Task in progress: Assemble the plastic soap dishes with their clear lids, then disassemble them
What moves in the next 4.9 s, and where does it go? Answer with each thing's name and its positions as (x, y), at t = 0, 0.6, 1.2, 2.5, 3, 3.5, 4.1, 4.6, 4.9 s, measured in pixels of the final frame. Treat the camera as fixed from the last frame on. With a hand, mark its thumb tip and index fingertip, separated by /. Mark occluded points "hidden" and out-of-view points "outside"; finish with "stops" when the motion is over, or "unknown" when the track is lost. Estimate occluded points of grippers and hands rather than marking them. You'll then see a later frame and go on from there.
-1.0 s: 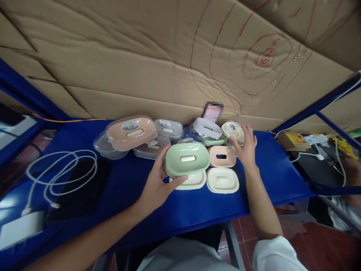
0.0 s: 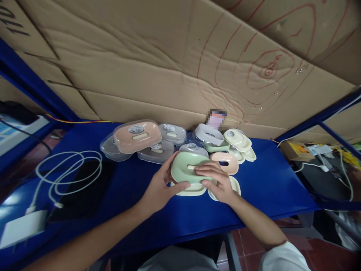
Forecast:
green soap dish insert: (191, 168) (190, 166) (244, 136) (234, 134) stops
cream soap dish base: (191, 175) (190, 178) (195, 170) (267, 137) (252, 152) stops
pink soap dish insert: (138, 137) (138, 137) (138, 137) (138, 137) (138, 137) (138, 137) (156, 152) (158, 160) (156, 158)
clear lid with sticker: (137, 134) (137, 134) (137, 134) (137, 134) (137, 134) (137, 134) (155, 150) (156, 158) (151, 155)
grey soap dish insert: (156, 151) (156, 151) (156, 151) (158, 152) (155, 161) (155, 168) (163, 183) (166, 190) (174, 186)
clear lid with sticker: (156, 148) (156, 148) (156, 148) (158, 149) (155, 157) (155, 164) (162, 181) (166, 187) (175, 181)
cream soap dish base: (190, 188) (190, 188) (190, 188) (190, 188) (190, 188) (190, 188) (194, 201) (194, 213) (200, 218)
left hand: (190, 182)/(179, 153) (189, 179)/(180, 152) (191, 184)/(183, 153) (175, 170)/(180, 158) (177, 172)/(182, 159) (173, 171)/(181, 159) (158, 153)/(156, 141) (155, 159)/(154, 162) (149, 171)/(157, 167)
right hand: (201, 183)/(195, 173) (200, 177)/(195, 172) (247, 151)/(246, 147) (263, 144)/(264, 144) (252, 147)/(251, 147) (255, 149)/(253, 145) (193, 178)/(188, 166) (175, 205)/(169, 186) (182, 191)/(179, 175)

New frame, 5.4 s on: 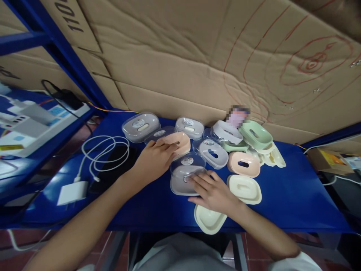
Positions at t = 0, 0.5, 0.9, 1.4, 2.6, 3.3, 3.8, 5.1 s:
grey soap dish insert: (188, 180) (196, 173) (205, 173) (202, 174) (204, 175) (207, 178) stops
clear lid with sticker: (188, 166) (188, 166) (188, 168) (188, 172) (189, 172) (189, 176) stops
grey soap dish insert: (141, 127) (141, 127) (141, 127) (141, 127) (141, 127) (145, 126) (154, 128) (157, 126)
clear lid with sticker: (140, 125) (140, 125) (140, 125) (140, 125) (140, 125) (144, 123) (151, 120) hidden
clear lid with sticker: (189, 125) (189, 125) (189, 125) (189, 125) (184, 125) (177, 125) stops
left hand: (175, 153)/(180, 146) (177, 152)/(182, 147) (198, 200)/(206, 181) (196, 195)/(209, 190) (198, 202)/(208, 187) (147, 130)/(139, 121) (144, 125)/(141, 118) (156, 135)/(156, 129)
right hand: (188, 200)/(187, 182) (197, 186)/(196, 180) (208, 179)/(205, 174) (201, 137)/(196, 123) (196, 137)/(191, 138) (190, 135)/(190, 132) (198, 135)/(195, 133) (188, 139)/(182, 137)

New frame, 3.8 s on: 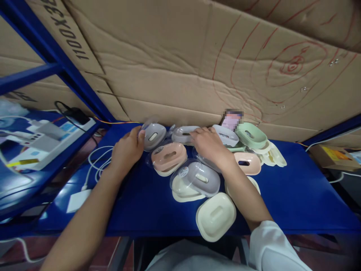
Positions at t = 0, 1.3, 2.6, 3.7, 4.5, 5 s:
grey soap dish insert: (152, 136) (156, 134) (157, 132) (145, 137) (149, 140) (147, 143)
cream soap dish base: hidden hidden (191, 117) (192, 126) stops
left hand: (143, 134)/(141, 127) (155, 142)/(155, 137) (156, 136)/(157, 136) (151, 142)/(146, 129) (158, 142)/(160, 139) (207, 239)/(208, 230)
right hand: (194, 139)/(191, 137) (184, 144)/(178, 143) (196, 124)/(192, 120) (182, 140)/(180, 132) (239, 140)/(226, 129) (211, 196)/(205, 189)

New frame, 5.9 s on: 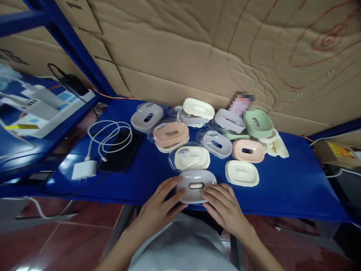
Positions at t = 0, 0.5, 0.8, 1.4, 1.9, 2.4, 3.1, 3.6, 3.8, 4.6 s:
pink soap dish insert: (171, 134) (171, 134) (171, 134) (171, 134) (171, 134) (171, 134) (171, 134) (173, 132) (181, 138) (205, 167)
cream soap dish base: (171, 146) (171, 146) (171, 146) (171, 146) (171, 146) (171, 146) (171, 146) (176, 141) (183, 145) (202, 181)
grey soap dish insert: (196, 186) (197, 188) (200, 187) (200, 186) (199, 189) (257, 184) (295, 182) stops
clear lid with sticker: (186, 157) (186, 157) (190, 156) (201, 184) (200, 186) (259, 183) (296, 180) stops
cream soap dish base: (192, 159) (192, 159) (192, 159) (192, 159) (192, 159) (192, 159) (194, 159) (195, 162) (194, 163) (182, 150)
left hand: (182, 201)/(185, 192) (172, 184)/(182, 174) (181, 173)/(188, 159) (189, 202)/(195, 196) (187, 206)/(196, 199) (193, 194)/(201, 177) (182, 169)/(187, 160) (175, 146)/(183, 134) (179, 146)/(188, 138) (189, 187)/(194, 179)
right hand: (206, 203)/(202, 196) (207, 206)/(202, 198) (210, 201)/(212, 189) (207, 200)/(210, 183) (207, 202)/(207, 185) (253, 198)/(274, 186) (258, 186)/(276, 178) (200, 185)/(197, 169) (201, 185)/(203, 166) (208, 182)/(206, 170)

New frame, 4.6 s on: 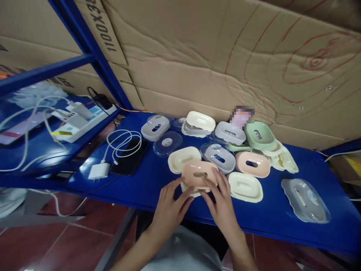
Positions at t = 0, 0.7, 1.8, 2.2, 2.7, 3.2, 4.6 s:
pink soap dish insert: (200, 175) (191, 184) (191, 183) (189, 183) (226, 193) (346, 208) (328, 194)
clear lid with sticker: (168, 144) (168, 144) (189, 180) (188, 181) (227, 191) (347, 205) (329, 192)
cream soap dish base: (245, 187) (245, 187) (245, 187) (245, 187) (245, 187) (245, 187) (209, 181)
grey soap dish insert: (219, 158) (219, 158) (219, 158) (219, 158) (219, 158) (219, 158) (210, 154)
left hand: (187, 196)/(193, 188) (183, 203)/(186, 197) (178, 198)/(186, 188) (182, 198)/(187, 189) (180, 208)/(184, 190) (179, 185)/(180, 170) (200, 192)/(201, 182)
right hand: (206, 192)/(205, 180) (199, 200)/(193, 188) (201, 198)/(202, 176) (200, 198)/(201, 178) (222, 213)/(234, 193) (335, 206)/(357, 206) (214, 166)/(210, 161)

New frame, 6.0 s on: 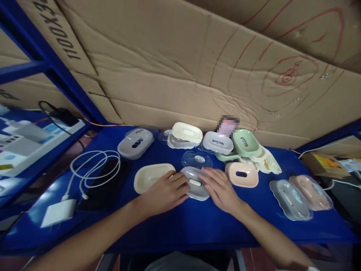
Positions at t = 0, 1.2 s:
grey soap dish insert: (195, 182) (192, 175)
clear lid with sticker: (197, 160) (193, 171)
left hand: (187, 194)/(187, 191) (185, 184)/(189, 173)

